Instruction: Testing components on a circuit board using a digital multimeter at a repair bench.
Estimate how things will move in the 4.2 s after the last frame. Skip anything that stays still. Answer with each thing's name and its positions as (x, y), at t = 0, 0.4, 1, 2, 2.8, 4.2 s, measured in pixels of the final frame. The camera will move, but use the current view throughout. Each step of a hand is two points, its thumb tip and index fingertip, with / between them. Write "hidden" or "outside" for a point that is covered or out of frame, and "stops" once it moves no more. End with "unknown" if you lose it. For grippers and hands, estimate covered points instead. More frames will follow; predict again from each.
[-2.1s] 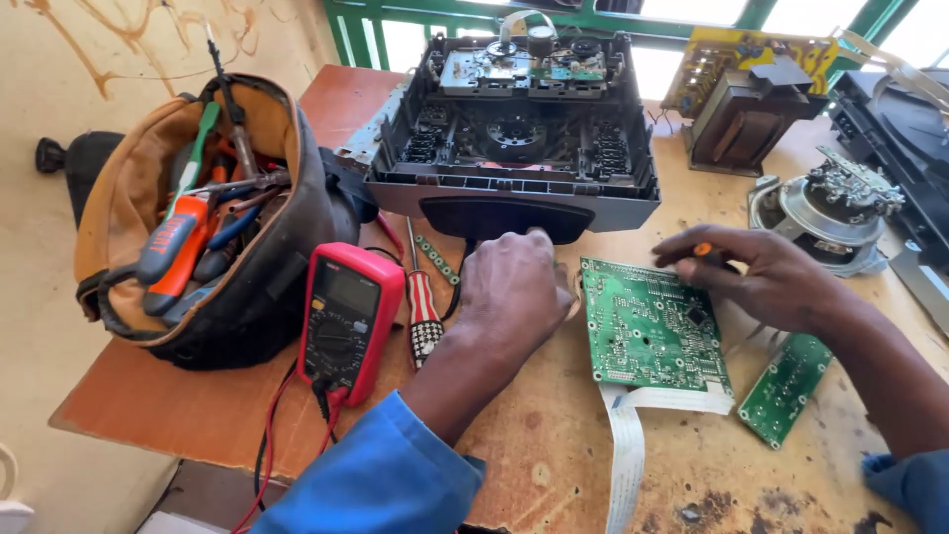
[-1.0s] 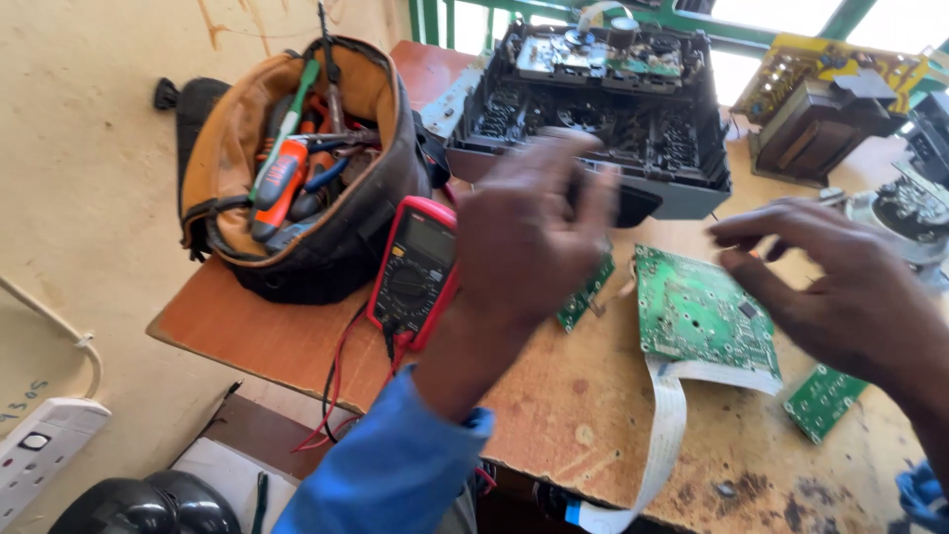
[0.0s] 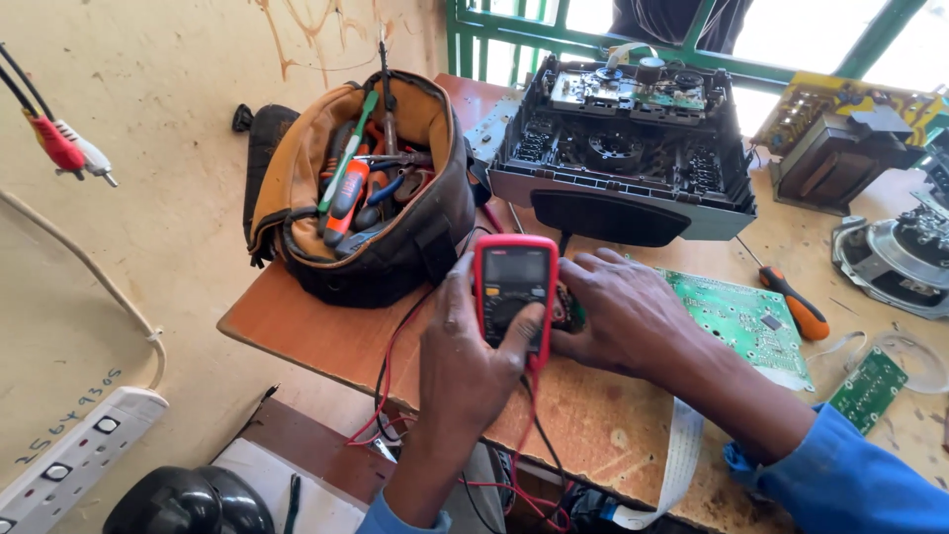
red digital multimeter: (515, 297) (526, 313) (533, 323) (529, 322) (536, 321) hidden
red test probe with lead: (489, 217) (489, 217) (489, 217) (489, 214) (441, 138) (737, 201)
black test probe with lead: hidden hidden hidden hidden (502, 246) (653, 391)
stars-and-stripes screwdriver: (564, 245) (564, 245) (564, 245) hidden (475, 250) hidden
narrow notched green circuit board: (572, 314) (598, 293) (634, 263) stops
left hand: (541, 307)/(476, 246) (531, 306)/(514, 278) (482, 225)/(500, 215) (484, 250)/(487, 235) (419, 135)/(437, 141) (740, 140)/(747, 167)
right hand: (536, 344)/(565, 293) (557, 329)/(574, 292) (550, 324)/(548, 301) (505, 308)/(506, 241) (519, 369)/(513, 240) (705, 349)/(629, 241)

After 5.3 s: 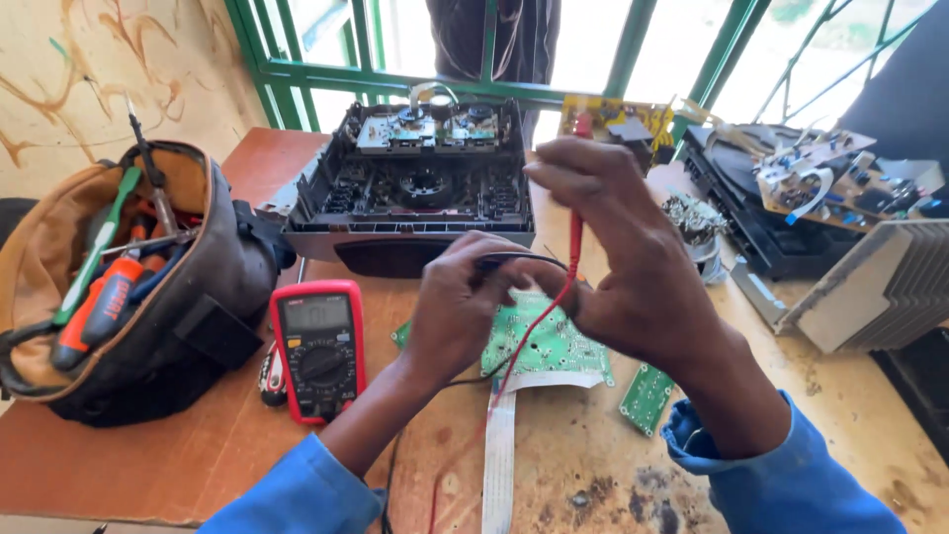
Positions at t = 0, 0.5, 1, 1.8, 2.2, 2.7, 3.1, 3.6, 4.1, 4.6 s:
red test probe with lead: (578, 200) (609, 270) (603, 312) (613, 296) (612, 302) (602, 315) (598, 310) (590, 300) (585, 307) (585, 313)
black test probe with lead: (497, 261) (511, 268) (526, 301) (535, 312) (521, 305) (501, 326) (491, 330) (496, 341) stops
left hand: (520, 268)/(533, 261) (526, 289)/(514, 291) (526, 306)/(527, 311) (548, 304)/(548, 279) (548, 295)/(546, 286) (520, 307)/(521, 303) (513, 305)/(512, 307) (517, 318)/(519, 311) stops
right hand: (513, 274)/(527, 170) (611, 269)/(589, 286) (559, 310)/(554, 292) (573, 295)/(570, 276) (565, 306)/(561, 280) (558, 316)/(554, 299) (558, 315)/(554, 296) (552, 310)/(551, 297) (551, 312)/(548, 305) (553, 315)/(549, 309)

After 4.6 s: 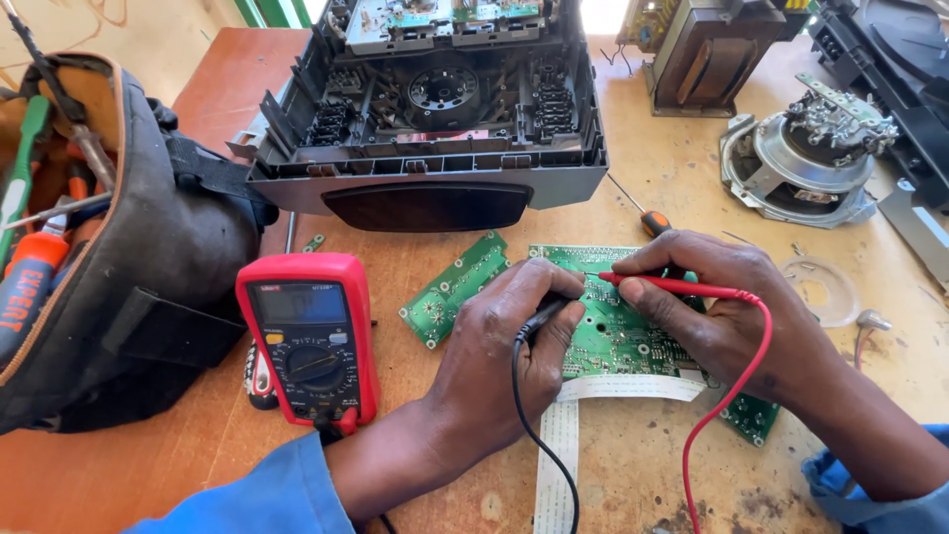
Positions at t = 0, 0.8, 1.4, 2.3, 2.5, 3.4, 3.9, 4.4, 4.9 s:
red test probe with lead: (672, 286) (672, 290) (708, 288) (734, 326) (733, 315) (728, 367) (749, 373) (769, 384) (714, 377)
black test probe with lead: (544, 313) (545, 317) (524, 305) (552, 343) (554, 337) (558, 343) (557, 342) (553, 342) (553, 351)
large green circuit board with ribbon cable: (615, 316) (615, 316) (615, 316) (615, 316) (615, 316) (615, 316) (615, 316) (615, 316) (618, 290)
left hand: (576, 305)/(576, 299) (573, 308)/(573, 301) (561, 296)/(561, 306) (591, 340)/(590, 341) (596, 332)/(593, 334) (600, 344)/(597, 338) stops
right hand: (624, 289)/(617, 277) (623, 296)/(616, 284) (646, 294)/(637, 291) (657, 337)/(662, 335) (662, 323)/(665, 320) (652, 387)/(674, 348) (660, 432)/(665, 389) (645, 405)/(687, 400) (658, 353)/(664, 360)

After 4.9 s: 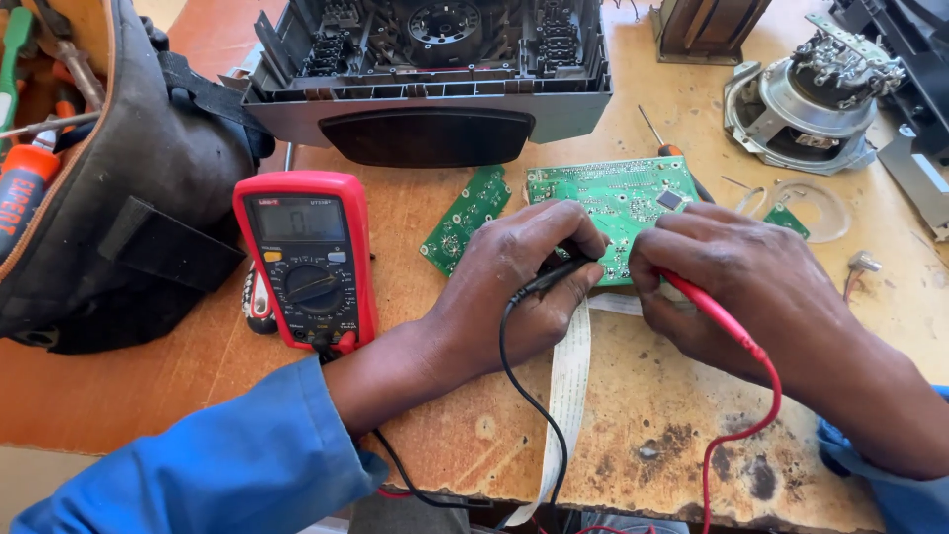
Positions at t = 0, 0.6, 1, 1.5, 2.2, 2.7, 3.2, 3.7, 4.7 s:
red test probe with lead: (707, 309) (711, 316) (771, 236) (739, 257) (723, 271) (729, 269) (728, 268) (745, 256) (725, 267)
black test probe with lead: (552, 277) (551, 280) (556, 286) (566, 292) (572, 298) (574, 290) (572, 287) (569, 289) (559, 281)
left hand: (594, 276)/(589, 261) (592, 276)/(591, 261) (595, 279)/(593, 264) (602, 282)/(602, 269) (628, 287)/(609, 274) (624, 282)/(606, 267) (623, 283)/(614, 265) (615, 281)/(611, 266) (609, 274)/(600, 272)
right hand: (654, 288)/(659, 294) (611, 308)/(632, 288) (713, 191)/(647, 222) (654, 247)/(666, 256) (639, 269)/(667, 262) (642, 267)/(672, 262) (641, 266)/(670, 262) (650, 262)/(668, 255) (652, 270)/(661, 265)

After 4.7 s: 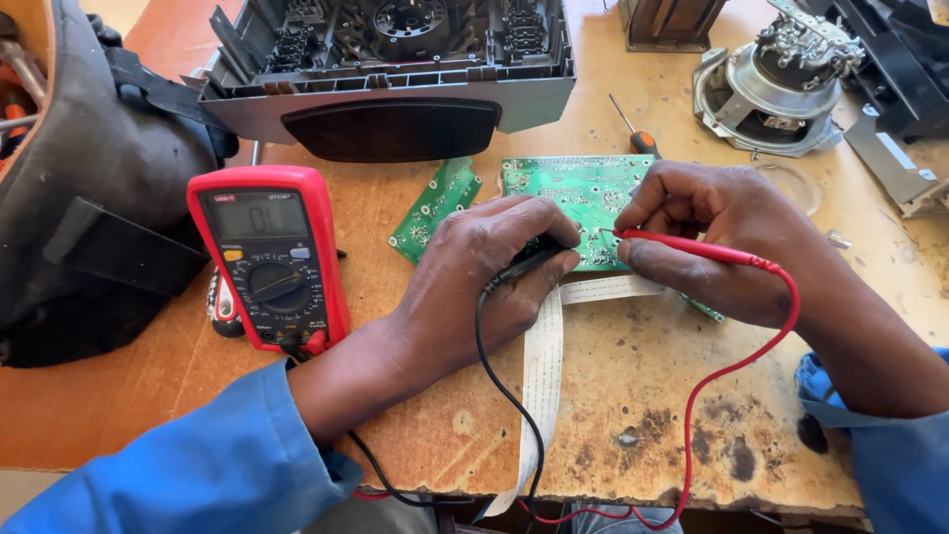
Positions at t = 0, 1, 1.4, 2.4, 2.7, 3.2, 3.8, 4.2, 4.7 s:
red test probe with lead: (692, 246) (690, 245) (696, 234) (688, 224) (682, 202) (675, 203) (649, 222) stops
black test probe with lead: (525, 266) (529, 250) (527, 252) (475, 197) (478, 200) (491, 207) stops
left hand: (575, 256)/(565, 254) (570, 254)/(560, 235) (570, 251)/(555, 242) (540, 181)/(534, 205) (535, 182)/(530, 194) (551, 197)/(536, 218) stops
right hand: (621, 253)/(630, 247) (607, 237)/(627, 245) (607, 230)/(634, 243) (626, 228)/(623, 201) (620, 216)/(612, 197) (614, 218)/(605, 215) (597, 241)/(581, 222) stops

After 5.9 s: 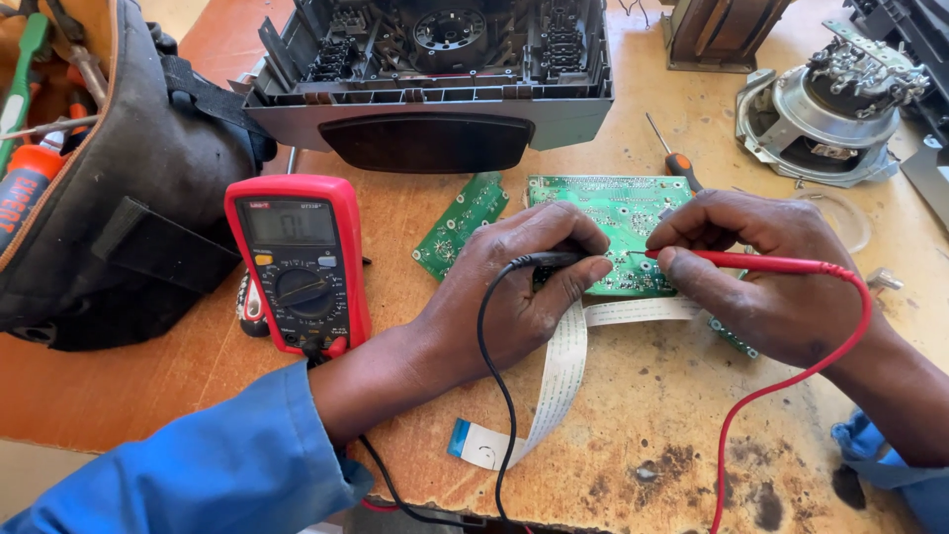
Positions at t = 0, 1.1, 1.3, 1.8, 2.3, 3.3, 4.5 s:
red test probe with lead: (741, 261) (768, 201) (766, 196) (762, 202) (763, 196) (748, 196) (757, 205)
right hand: (668, 257)/(658, 259) (689, 208)/(697, 183) (694, 207)/(700, 183) (686, 211)/(690, 186) (687, 208)/(691, 179) (674, 204)/(677, 185) (684, 219)/(667, 224)

